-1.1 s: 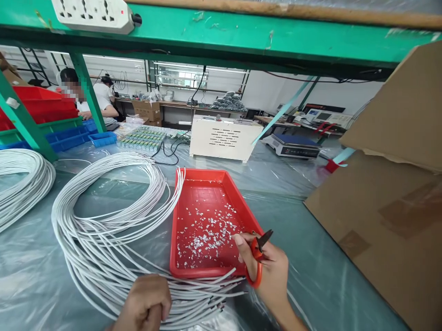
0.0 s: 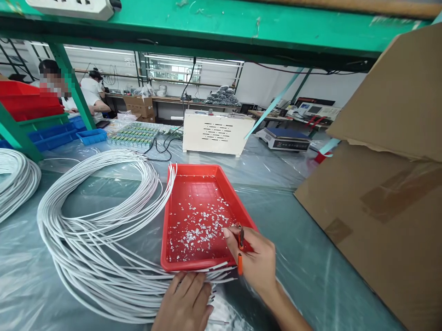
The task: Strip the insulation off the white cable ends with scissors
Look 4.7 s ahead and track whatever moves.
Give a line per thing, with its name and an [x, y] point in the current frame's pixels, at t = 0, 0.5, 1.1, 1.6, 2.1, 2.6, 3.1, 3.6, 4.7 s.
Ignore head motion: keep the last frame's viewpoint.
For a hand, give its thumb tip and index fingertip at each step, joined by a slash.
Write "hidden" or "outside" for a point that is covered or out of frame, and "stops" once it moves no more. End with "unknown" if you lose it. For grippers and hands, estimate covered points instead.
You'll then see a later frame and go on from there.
orange-handled scissors: [241, 248] [240, 248] [241, 246] [230, 254] [227, 253] [225, 255] [227, 252] [237, 237] [239, 244]
bunch of white cables: [160, 202] [160, 202] [160, 202] [160, 202] [159, 204] [167, 220] [177, 207] [170, 216] [170, 216]
single white cable: hidden hidden hidden hidden hidden hidden hidden [202, 217] [211, 226]
left hand: [215, 305]/[214, 288] [216, 329]/[216, 323] [180, 312]/[187, 282] [169, 303]/[182, 287] [154, 218]/[162, 191] [163, 229]/[172, 214] [182, 211]/[187, 208] [214, 214]/[219, 211] [224, 225]/[227, 235]
right hand: [227, 233]/[225, 238] [226, 233]/[226, 242] [226, 231]/[226, 238] [219, 241]/[217, 242] [217, 241]/[214, 240] [217, 241]/[213, 241] [218, 240]/[215, 243] [229, 223]/[232, 239] [221, 234]/[243, 250]

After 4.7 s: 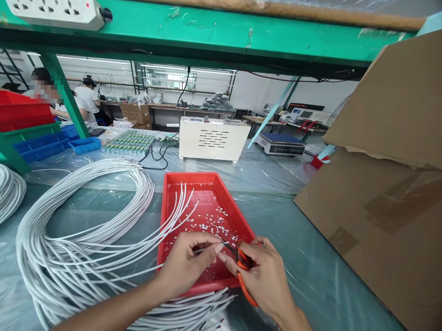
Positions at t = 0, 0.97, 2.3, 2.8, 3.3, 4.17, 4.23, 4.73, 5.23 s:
orange-handled scissors: [242, 266] [237, 269] hidden hidden [248, 251] [252, 259] [254, 262] [252, 265] [256, 268]
single white cable: [211, 246] [213, 249] hidden hidden [219, 257] [209, 244] [210, 244] [212, 254] [207, 254]
left hand: [224, 246]/[228, 257] [213, 254]/[222, 255] unknown

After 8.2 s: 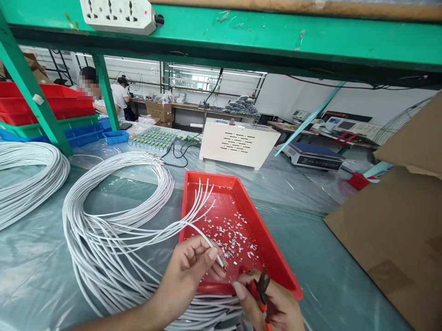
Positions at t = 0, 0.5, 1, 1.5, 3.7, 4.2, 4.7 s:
single white cable: [213, 249] [219, 258] [222, 258] [220, 260] [208, 249] [205, 248] [207, 254]
left hand: [223, 247]/[223, 260] [230, 257]/[231, 268] [229, 258]/[234, 266] [230, 262]/[225, 274] [225, 251]/[210, 266] [218, 243]/[208, 259] [223, 252]/[213, 269]
right hand: [237, 282]/[236, 292] [235, 285]/[231, 283] stops

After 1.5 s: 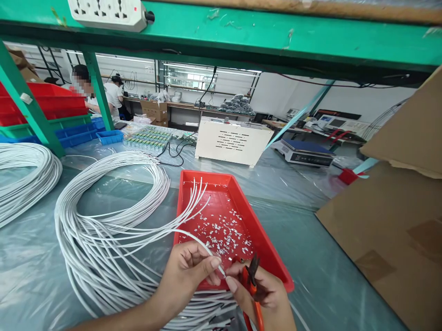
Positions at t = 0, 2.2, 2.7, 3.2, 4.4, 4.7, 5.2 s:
orange-handled scissors: [251, 285] hidden hidden hidden [261, 280] [259, 285] [259, 288]
single white cable: [213, 257] [201, 246] [198, 245] [200, 251] [224, 272] [223, 267] [226, 270]
left hand: [223, 257]/[218, 270] [217, 247]/[204, 262] [211, 240]/[201, 256] [215, 248]/[206, 266] [229, 275]/[234, 290] [223, 271]/[226, 280] [222, 274]/[228, 280]

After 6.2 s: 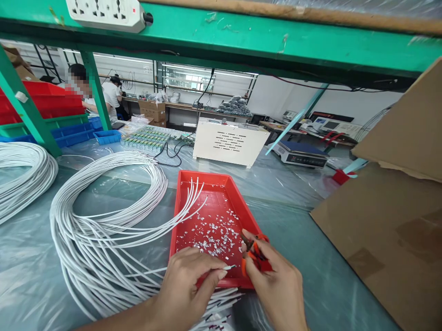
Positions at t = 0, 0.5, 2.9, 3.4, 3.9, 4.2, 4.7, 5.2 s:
orange-handled scissors: [254, 254] [260, 284] hidden hidden hidden [244, 288] [242, 288] [239, 295]
single white cable: [224, 268] [224, 268] [201, 246] [200, 243] [202, 249] [207, 256] stops
left hand: [221, 271]/[230, 276] [218, 269]/[226, 273] [213, 251]/[204, 265] [207, 244]/[206, 262] [216, 256]/[209, 269] [221, 265]/[213, 277] [223, 268]/[218, 283] [223, 269]/[214, 280]
right hand: [248, 256]/[241, 246] [234, 270]/[230, 269] unknown

